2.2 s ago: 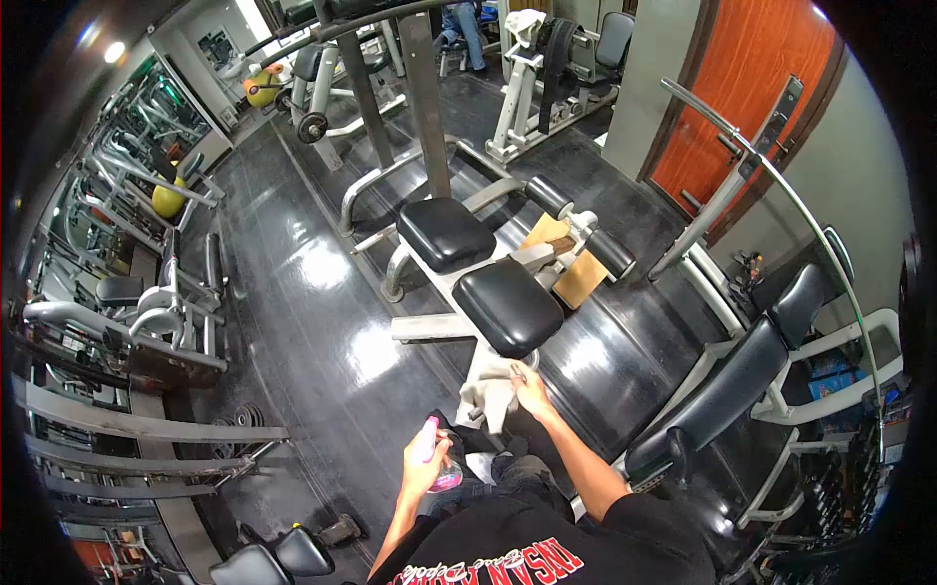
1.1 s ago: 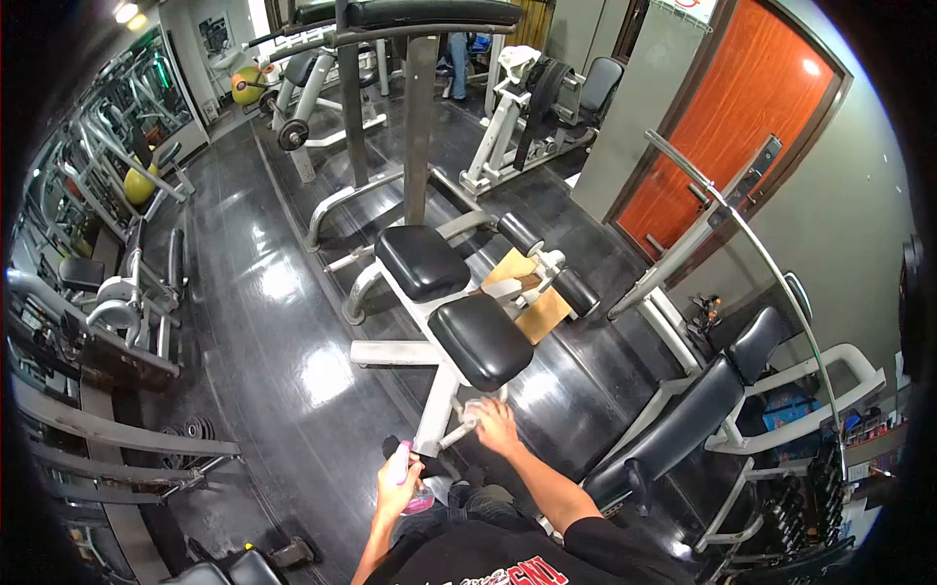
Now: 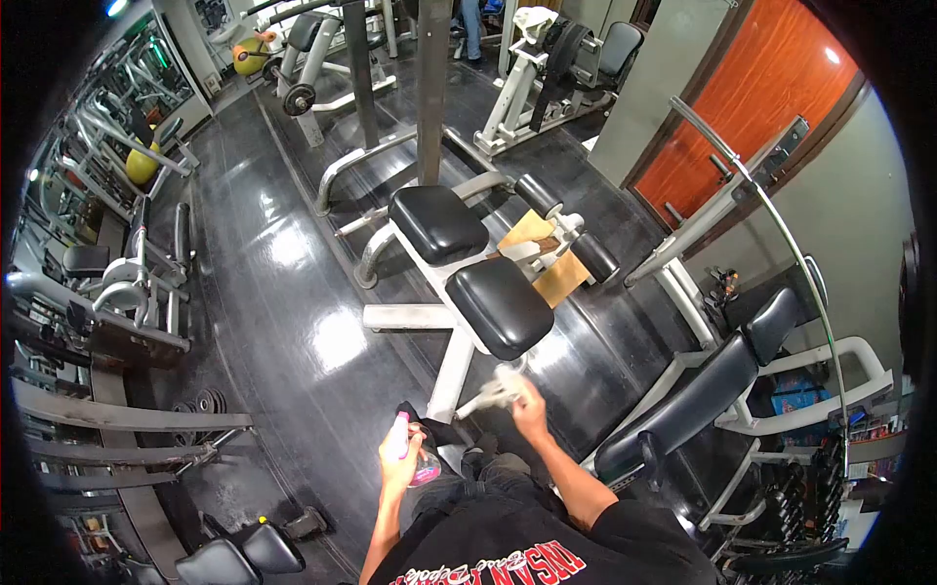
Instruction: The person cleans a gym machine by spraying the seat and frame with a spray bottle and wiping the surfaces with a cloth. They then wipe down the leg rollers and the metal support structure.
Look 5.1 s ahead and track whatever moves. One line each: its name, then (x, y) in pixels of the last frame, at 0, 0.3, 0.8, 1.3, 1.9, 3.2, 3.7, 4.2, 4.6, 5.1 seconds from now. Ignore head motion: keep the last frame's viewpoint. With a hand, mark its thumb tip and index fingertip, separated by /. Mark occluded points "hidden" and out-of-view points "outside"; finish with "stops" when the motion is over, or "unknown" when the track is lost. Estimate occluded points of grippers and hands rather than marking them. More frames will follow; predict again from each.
clear spray bottle with pink nozzle: (413, 452) (427, 449) (420, 452) (431, 445) (418, 446) (331, 367) (466, 414) (593, 436) (605, 393) (587, 286)
beige cleaning cloth: (504, 388) (467, 407) (530, 371) (476, 408) (516, 380) (468, 398) (587, 467) (651, 500) (676, 445) (677, 285)
left hand: (418, 429)/(416, 422) (436, 428)/(433, 419) (427, 433)/(426, 426) (440, 426)/(439, 418) (426, 427)/(418, 412) (348, 367)/(347, 350) (481, 425)/(484, 403) (607, 443)/(609, 420) (621, 387)/(619, 369) (594, 268)/(587, 260)
right hand: (516, 395)/(511, 377) (470, 412)/(457, 403) (541, 367)/(546, 357) (484, 415)/(472, 405) (518, 383)/(518, 369) (484, 425)/(483, 389) (617, 474)/(606, 451) (675, 509)/(668, 491) (699, 446)/(683, 426) (698, 281)/(675, 270)

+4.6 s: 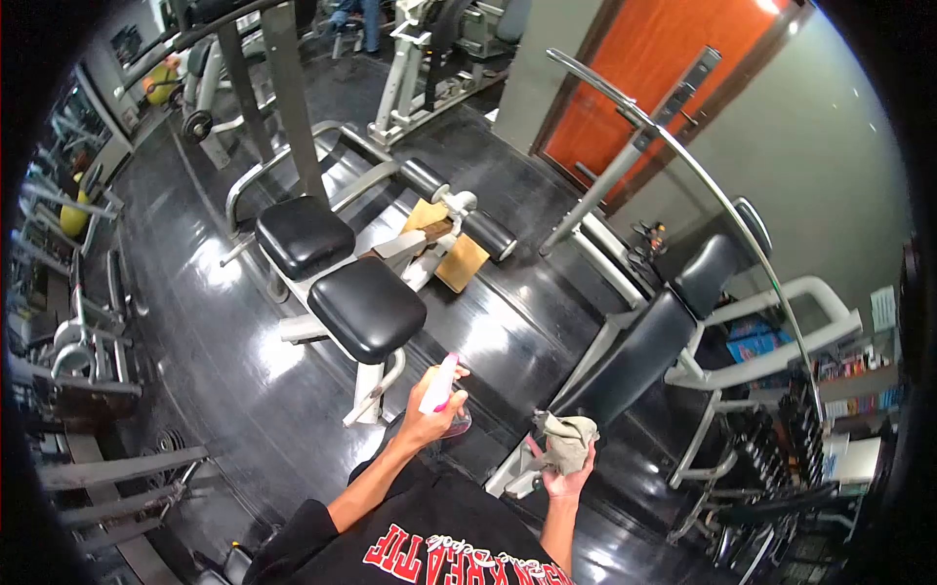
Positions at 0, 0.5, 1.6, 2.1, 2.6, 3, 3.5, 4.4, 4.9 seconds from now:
clear spray bottle with pink nozzle: (445, 399) (424, 280) (402, 247) (341, 215) (344, 216) (344, 217) (345, 217) (334, 203) (340, 203)
beige cleaning cloth: (567, 440) (546, 257) (448, 240) (384, 247) (386, 254) (382, 252) (382, 243) (397, 241) (383, 242)
left hand: (464, 390)/(459, 370) (432, 258)/(424, 251) (403, 234)/(399, 234) (331, 206)/(324, 204) (333, 206)/(327, 205) (333, 206)/(326, 205) (332, 204)/(327, 203) (322, 192)/(317, 193) (330, 189)/(325, 191)
right hand: (596, 439)/(575, 417) (573, 250)/(544, 240) (457, 228)/(450, 234) (398, 261)/(379, 250) (401, 261)/(382, 255) (392, 263)/(373, 254) (396, 254)/(381, 246) (401, 257)/(395, 246) (392, 252)/(382, 241)

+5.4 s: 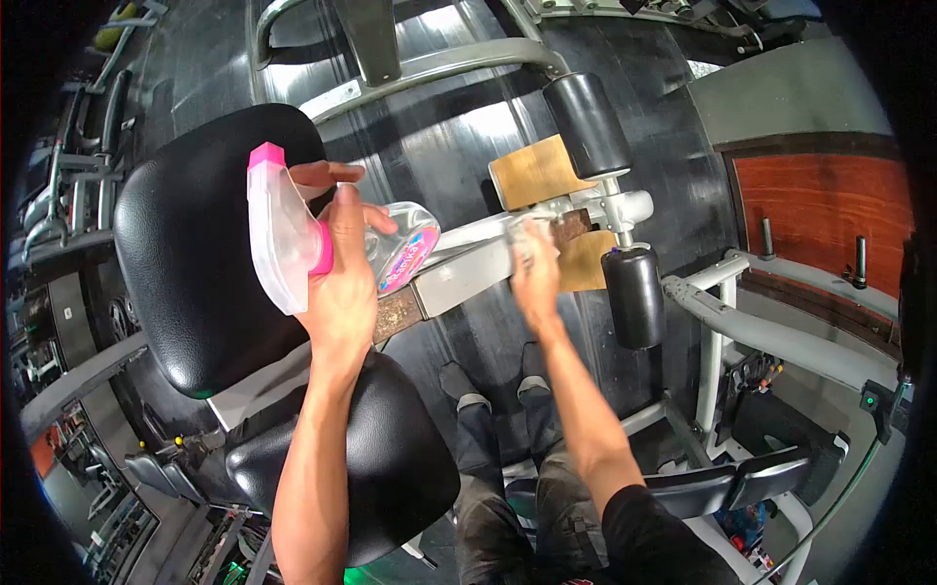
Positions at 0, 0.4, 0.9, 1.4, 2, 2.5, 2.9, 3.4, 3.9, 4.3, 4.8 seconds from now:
clear spray bottle with pink nozzle: (344, 246) (338, 252) (262, 261) (249, 236) (253, 234) (251, 232) (263, 226) (252, 224) (240, 227) (231, 230) (238, 226)
beige cleaning cloth: (529, 234) (486, 247) (473, 262) (447, 266) (449, 275) (421, 286) (458, 242) (498, 223) (488, 223) (457, 241) (457, 239)
left hand: (342, 184)/(328, 164) (327, 187)/(318, 164) (237, 190)/(213, 147) (247, 162)/(216, 129) (284, 162)/(248, 126) (294, 164)/(255, 132) (305, 164)/(259, 132) (298, 150)/(253, 135) (273, 158)/(233, 123) (268, 160)/(228, 132) (276, 159)/(233, 137)
right hand: (518, 246)/(523, 220) (513, 265)/(495, 245) (506, 282)/(487, 262) (491, 288)/(470, 265) (471, 297)/(447, 268) (437, 325)/(410, 297) (444, 275)/(440, 250) (491, 213)/(498, 216) (484, 218)/(499, 220) (437, 244)/(462, 238) (444, 243)/(454, 245)

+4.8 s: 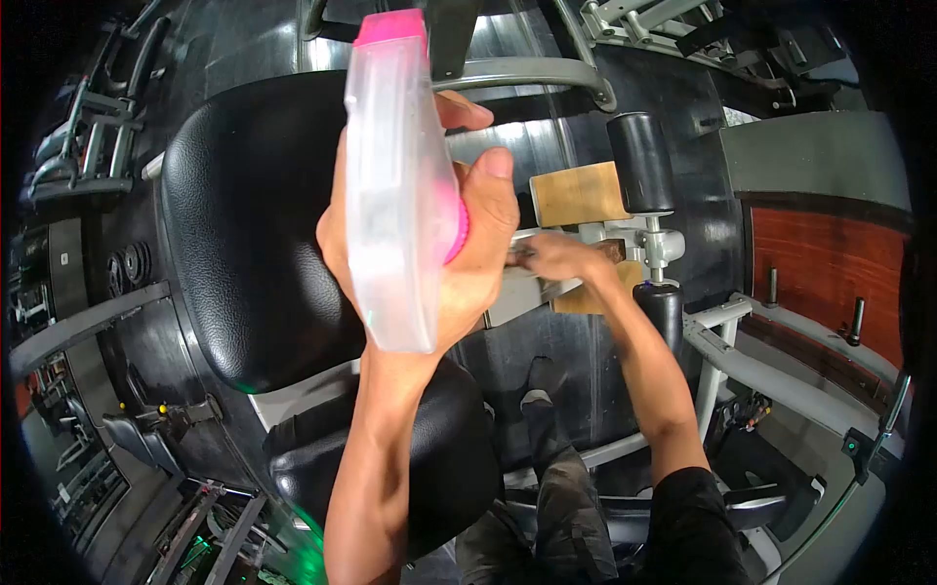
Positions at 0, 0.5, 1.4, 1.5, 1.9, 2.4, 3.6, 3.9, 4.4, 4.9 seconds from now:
clear spray bottle with pink nozzle: (420, 208) (433, 211) (441, 211) (424, 206) (454, 212) (456, 213) (553, 269) (532, 264) stops
beige cleaning cloth: (521, 253) (514, 265) (530, 245) (513, 255) (549, 241) (567, 248) (563, 247) (524, 293) (508, 301) (515, 301)
left hand: (493, 148)/(445, 101) (508, 156)/(457, 101) (503, 155)/(459, 100) (511, 157)/(470, 102) (528, 159)/(475, 113) (549, 161)/(490, 107) (582, 250)/(584, 229) (563, 227)/(562, 207) (562, 214)/(563, 187) (566, 219)/(561, 190)
right hand: (510, 255)/(514, 257) (490, 269)/(493, 263) (529, 249)/(530, 244) (496, 264)/(492, 257) (549, 240)/(548, 235) (549, 242)/(547, 240) (556, 237)/(563, 240) (518, 317)/(518, 288) (505, 325)/(508, 296) (511, 337)/(506, 310)

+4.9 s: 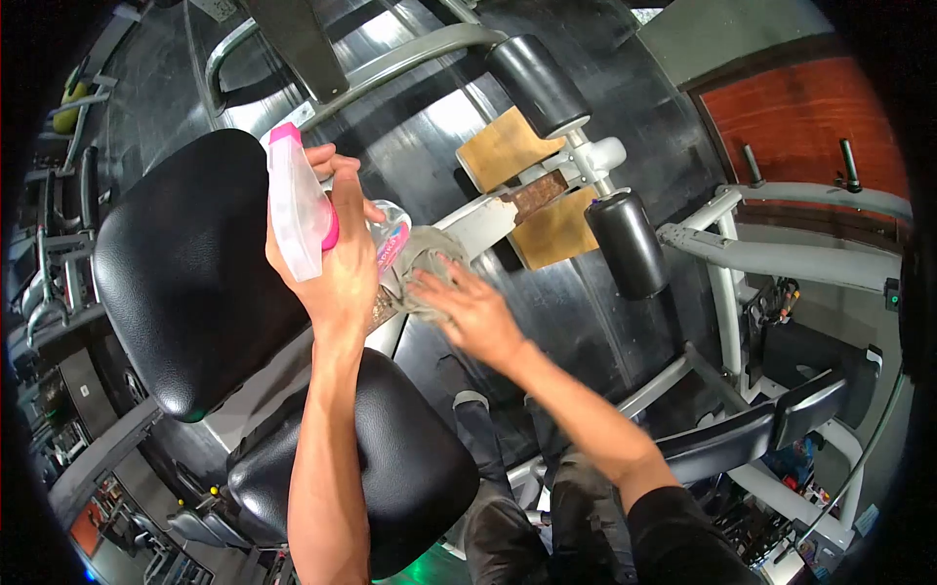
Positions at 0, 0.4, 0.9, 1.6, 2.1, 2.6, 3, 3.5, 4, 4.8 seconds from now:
clear spray bottle with pink nozzle: (328, 221) (323, 222) (326, 223) (332, 219) (338, 221) (339, 224) (335, 219) (325, 216) (327, 216) (347, 228)
beige cleaning cloth: (425, 271) (433, 242) (481, 209) (435, 254) (435, 256) (452, 257) (529, 264) (446, 243) (457, 239) (422, 281)
left hand: (347, 165)/(331, 143) (342, 160)/(321, 142) (342, 160)/(326, 145) (357, 167)/(339, 147) (363, 170)/(347, 147) (362, 168)/(351, 146) (356, 166)/(340, 144) (350, 162)/(333, 143) (352, 161)/(334, 141) (365, 167)/(350, 145)
right hand: (441, 308)/(413, 282) (434, 282)/(421, 250) (475, 236)/(469, 207) (450, 271)/(423, 245) (447, 280)/(423, 251) (470, 275)/(471, 250) (565, 276)/(539, 260) (455, 274)/(440, 236) (463, 261)/(452, 212) (435, 307)/(405, 284)

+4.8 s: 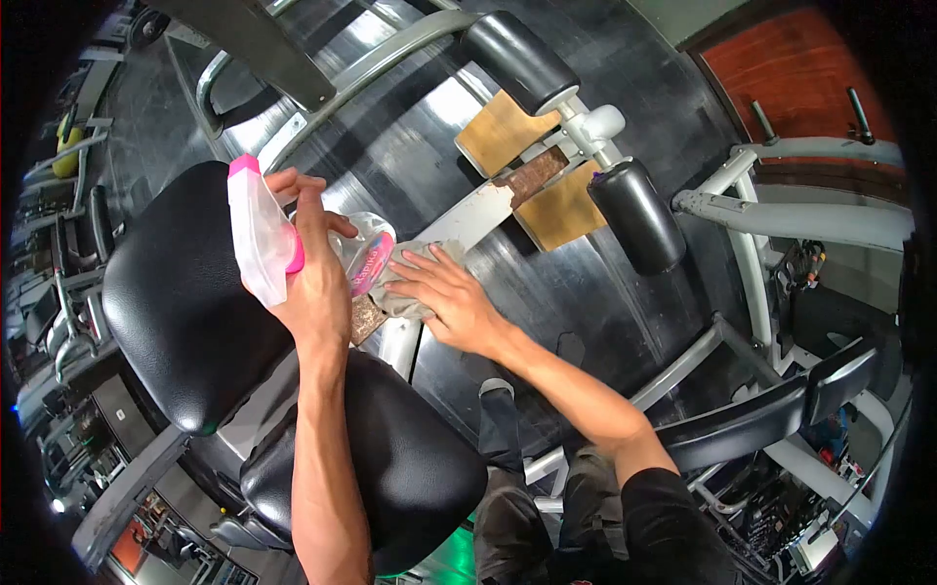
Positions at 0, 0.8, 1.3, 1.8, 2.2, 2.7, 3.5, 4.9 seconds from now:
clear spray bottle with pink nozzle: (305, 246) (319, 245) (325, 248) (327, 247) (333, 249) (324, 248) (327, 249) (339, 249)
beige cleaning cloth: (413, 279) (489, 182) (492, 173) (518, 233) (460, 279) (460, 280) (457, 283) (439, 279)
left hand: (311, 184)/(295, 165) (330, 195)/(321, 171) (336, 197)/(327, 173) (338, 196)/(327, 173) (343, 199)/(333, 174) (337, 196)/(328, 172) (343, 197)/(334, 173) (357, 200)/(346, 175)
right hand: (430, 304)/(393, 285) (497, 202)/(490, 174) (493, 199)/(493, 169) (505, 245)/(523, 225) (453, 271)/(464, 259) (463, 258)/(465, 245) (467, 262)/(444, 256) (430, 311)/(440, 269)

